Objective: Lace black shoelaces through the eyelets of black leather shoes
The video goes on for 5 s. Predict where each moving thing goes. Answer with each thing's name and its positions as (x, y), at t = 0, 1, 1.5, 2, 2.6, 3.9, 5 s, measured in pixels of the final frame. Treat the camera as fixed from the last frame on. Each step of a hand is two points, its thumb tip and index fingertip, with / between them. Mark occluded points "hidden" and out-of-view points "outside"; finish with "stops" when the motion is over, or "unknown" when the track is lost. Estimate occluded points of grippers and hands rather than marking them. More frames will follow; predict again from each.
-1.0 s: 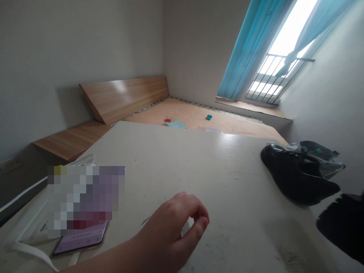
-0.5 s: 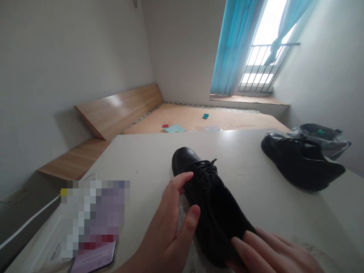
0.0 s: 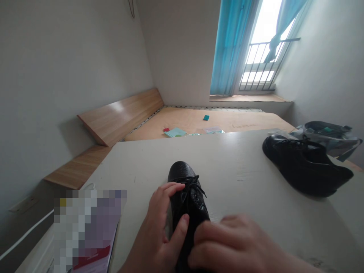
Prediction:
black leather shoe: (190, 212) (192, 210) (193, 213) (188, 210) (188, 209) (192, 218) (197, 217)
black shoelace: (192, 190) (199, 180) (194, 192) (181, 192) (184, 192) (197, 203) (195, 205)
left hand: (181, 212)/(183, 188) (175, 212)/(185, 197) (174, 218)/(182, 218) unknown
right hand: (199, 244)/(197, 246) (219, 165)/(223, 173) (204, 193)/(201, 196) (202, 225)/(187, 210) (197, 214)/(186, 189) (207, 197)/(211, 205) unknown

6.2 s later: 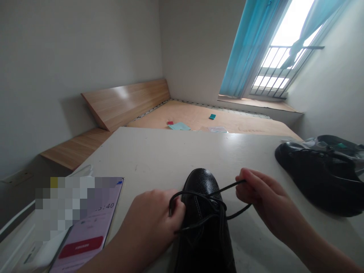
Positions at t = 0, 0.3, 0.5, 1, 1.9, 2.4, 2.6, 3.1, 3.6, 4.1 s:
black leather shoe: (205, 226) (205, 229) (206, 230) (205, 234) (204, 230) (201, 235) (201, 235) (204, 232) (202, 230) (208, 229)
black shoelace: (209, 202) (212, 201) (216, 199) (210, 205) (215, 187) (216, 162) (216, 163) (215, 224) (250, 218) (230, 206)
left hand: (178, 196)/(176, 215) (187, 200)/(195, 193) (193, 204)/(202, 200) (193, 197)/(196, 204) (178, 201)/(182, 201) (175, 176)/(187, 188) (170, 174)/(185, 189) (215, 253)/(231, 215) outside/(268, 268) (217, 269)/(206, 252)
right hand: (238, 171)/(250, 193) (229, 173)/(243, 183) (240, 166)/(254, 179) (242, 196)/(246, 225) (239, 170)/(244, 179) (250, 161)/(259, 184) (260, 148)/(271, 172) (222, 217)/(209, 191) (242, 223)/(225, 211) (233, 203)/(222, 197)

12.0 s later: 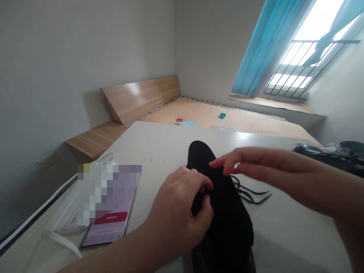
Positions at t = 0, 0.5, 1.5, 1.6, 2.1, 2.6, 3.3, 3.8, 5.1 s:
black leather shoe: (221, 212) (224, 213) (223, 216) (223, 216) (223, 216) (223, 217) (223, 220) (227, 219) (218, 196)
black shoelace: (249, 193) (248, 195) (234, 165) (242, 162) (245, 168) (305, 178) (205, 185) hidden (155, 108)
left hand: (202, 196)/(210, 195) (206, 197)/(212, 200) (223, 203)/(218, 207) (216, 192)/(212, 203) (207, 188)/(214, 182) (208, 199)/(213, 159) (201, 207)/(211, 197) (216, 218)/(209, 227) (211, 218)/(227, 209)
right hand: (234, 164)/(223, 171) (234, 195)/(225, 182) (233, 153)/(224, 166) (238, 144)/(229, 155) (229, 165)/(246, 181) outside/(291, 104) (218, 196)/(211, 204) (203, 167)/(200, 174) unknown

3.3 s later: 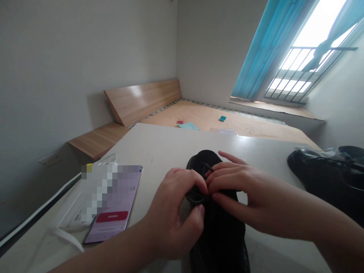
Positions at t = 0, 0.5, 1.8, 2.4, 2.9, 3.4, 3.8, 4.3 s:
black leather shoe: (218, 217) (221, 216) (216, 193) (160, 130) (156, 126) stops
black leather shoe: (330, 182) (330, 182) (330, 182) (330, 182) (330, 182) (297, 194) (274, 203) (208, 220)
black shoelace: (204, 186) hidden (159, 113) stops
left hand: (199, 206)/(209, 196) (213, 217)/(207, 225) (208, 216)/(223, 208) (213, 221)/(226, 217) (214, 217)/(227, 214) (216, 221)/(231, 221) (217, 221)/(230, 210) (209, 211)/(210, 189)
right hand: (215, 196)/(208, 204) (202, 169)/(198, 175) unknown

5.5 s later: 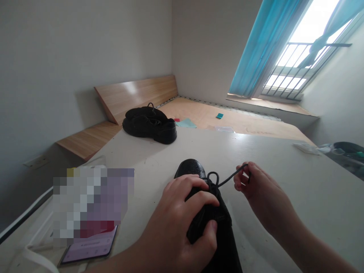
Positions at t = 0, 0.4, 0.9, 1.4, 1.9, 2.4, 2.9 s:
black leather shoe: (209, 218) (212, 222) (213, 227) (213, 226) (212, 221) stops
black shoelace: (217, 183) (223, 188) (222, 185) (217, 192) (212, 197) (214, 199) (206, 194)
left hand: (204, 220)/(218, 208) (199, 221)/(218, 227) (200, 205)/(206, 199) (194, 241)/(204, 231) (193, 203)/(191, 219) (202, 211)/(202, 203) (190, 235)/(199, 182)
right hand: (246, 161)/(243, 171) (236, 166)/(235, 175) (234, 167)/(231, 179) (221, 219)/(216, 196) (248, 231)/(242, 242) (228, 183)/(221, 190) (217, 193)/(219, 201)

